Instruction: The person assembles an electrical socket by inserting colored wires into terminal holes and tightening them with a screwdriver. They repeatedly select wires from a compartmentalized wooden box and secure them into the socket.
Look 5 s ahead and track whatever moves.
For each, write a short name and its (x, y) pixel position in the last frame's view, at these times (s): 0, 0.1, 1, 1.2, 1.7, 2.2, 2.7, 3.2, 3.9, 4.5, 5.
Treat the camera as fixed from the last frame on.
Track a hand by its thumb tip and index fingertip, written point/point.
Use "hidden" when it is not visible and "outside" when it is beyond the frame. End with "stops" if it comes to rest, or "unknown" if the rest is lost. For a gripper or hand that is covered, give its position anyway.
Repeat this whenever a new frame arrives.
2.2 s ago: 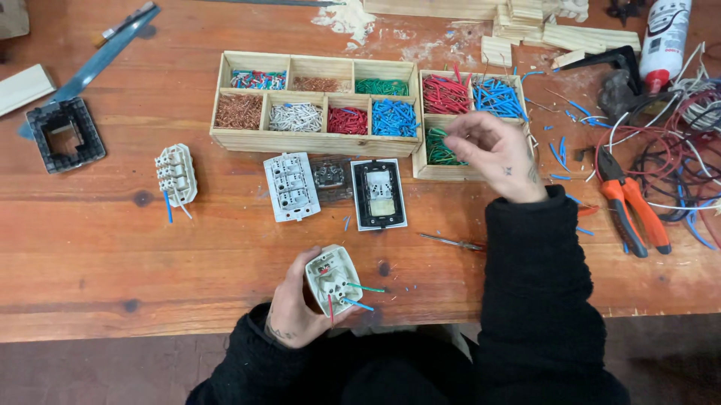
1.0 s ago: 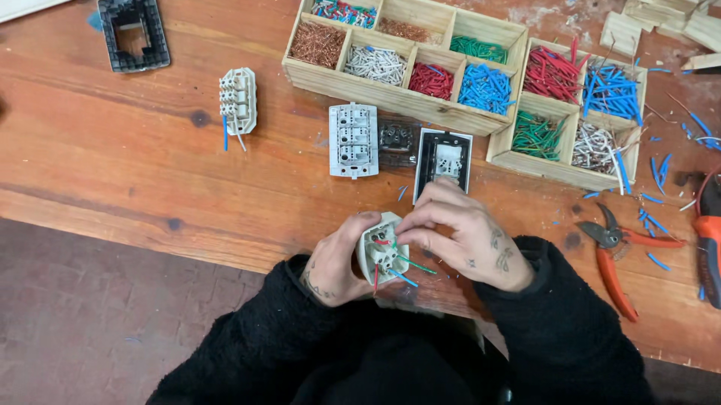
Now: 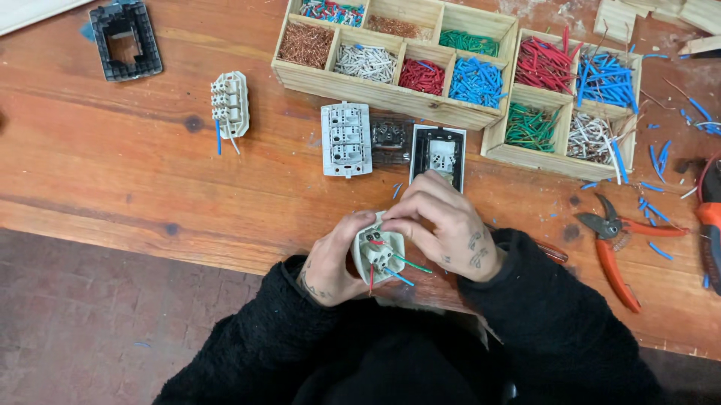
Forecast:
left hand: (400, 277)/(373, 216) (395, 279)/(368, 215) (393, 281)/(364, 211) (395, 283)/(362, 208) (391, 290)/(363, 207) (392, 293)/(367, 207) (394, 287)/(362, 205) (392, 282)/(357, 199) (394, 270)/(363, 207) stops
right hand: (381, 222)/(383, 215) (387, 219)/(387, 213) (377, 223)/(377, 218) (378, 221)/(380, 215) (379, 231)/(385, 223) (381, 229)/(387, 222) (382, 232)/(386, 227) (381, 239)/(389, 234) (389, 225)/(392, 223) (385, 223)/(388, 217) (383, 218)/(386, 213)

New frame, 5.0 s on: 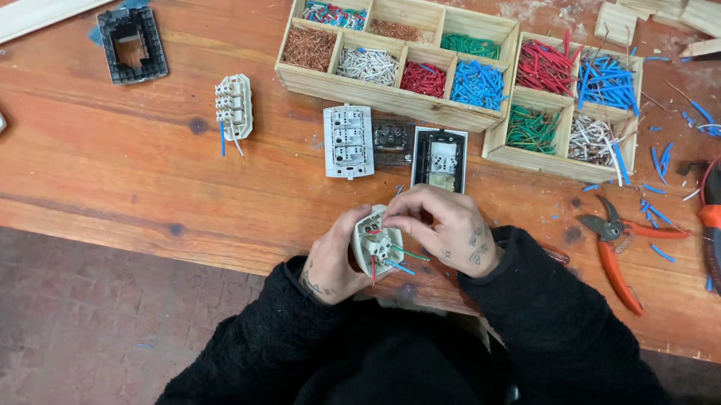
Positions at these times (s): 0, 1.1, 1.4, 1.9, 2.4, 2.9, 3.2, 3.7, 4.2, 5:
white socket with red, green and blue wires: (377, 242) (378, 241) (381, 233) (364, 236) stops
short green wire: (382, 223) (378, 219) (392, 210) (399, 232) (393, 245) (390, 247) (386, 250) (393, 246) (391, 243) (391, 238)
left hand: (395, 269)/(368, 210) (398, 268)/(367, 207) (404, 263)/(373, 193) (355, 269)/(321, 210) (378, 252)/(381, 245) (377, 253)/(375, 252) (385, 256)/(384, 252) (374, 256)/(374, 256) (368, 252)/(372, 251) (339, 234)/(344, 231)
right hand: (387, 218)/(390, 214) (388, 221)/(385, 216) (399, 208)/(395, 207) (406, 230)/(403, 226) (404, 234)/(398, 235) (397, 259)/(401, 235) (395, 239)/(393, 249) (391, 257)/(388, 233) (390, 251)/(387, 239) (398, 233)/(396, 232)

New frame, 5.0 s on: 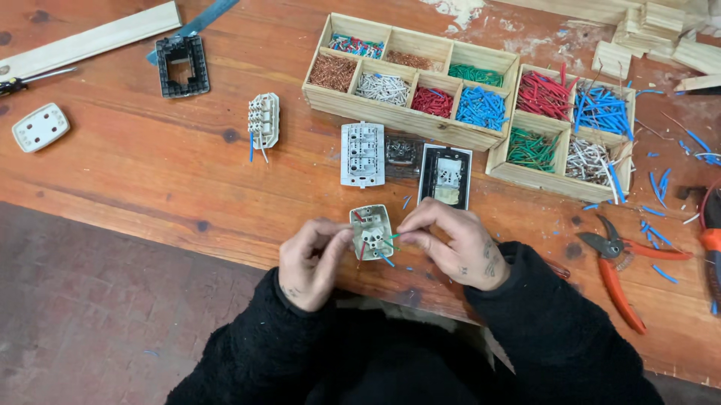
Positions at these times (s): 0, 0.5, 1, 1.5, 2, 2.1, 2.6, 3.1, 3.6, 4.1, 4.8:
white socket with red, green and blue wires: (372, 232) (372, 232) (372, 232) (372, 232) (372, 232) (372, 232) (372, 232) (366, 223) (364, 209) (369, 210) (370, 212)
short green wire: (395, 236) (396, 238) (399, 236) (402, 236) (403, 244) (403, 247) (411, 221) (404, 218) (398, 213) (386, 218) (385, 220)
left hand: (349, 232)/(354, 229) (383, 242)/(382, 238) (366, 238)/(371, 237) (388, 249)/(391, 244) (385, 250)/(387, 254) (386, 252)/(388, 253) (364, 296)/(338, 197) (388, 261)/(364, 200) (387, 261)/(363, 200) (391, 265)/(370, 205) (392, 263)/(371, 204)
right hand: (402, 232)/(400, 231) (403, 235)/(401, 234) (407, 227)/(402, 228) (406, 243)/(402, 228) (395, 248)/(390, 245) (398, 250)/(389, 250) (420, 223)/(404, 225) (415, 221)/(409, 212) (409, 219)/(403, 215) (398, 220)/(390, 218) (398, 221)/(389, 220)

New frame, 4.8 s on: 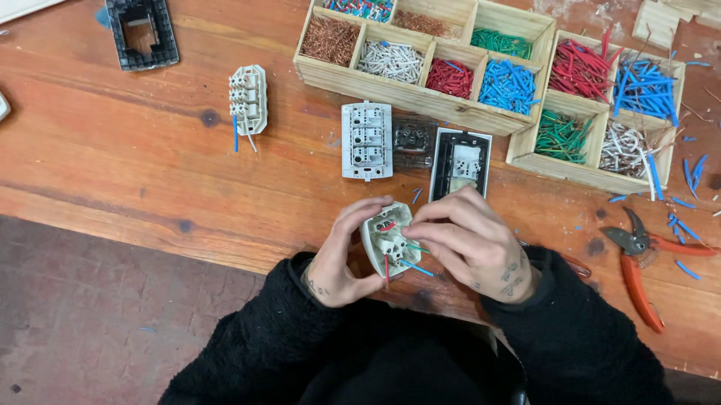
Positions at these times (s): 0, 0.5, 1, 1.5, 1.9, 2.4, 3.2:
white socket with red, green and blue wires: (391, 240) (386, 240) (387, 243) (389, 247) (387, 245) (392, 246) (402, 249)
short green wire: (401, 232) (399, 232) (396, 238) (400, 232) (400, 232) (417, 232) (416, 233)
left hand: (405, 272)/(381, 207) (403, 272)/(378, 207) (403, 274)/(381, 207) (406, 275)/(385, 212) (401, 267)/(387, 210) (399, 262)/(400, 213) (403, 271)/(399, 209)

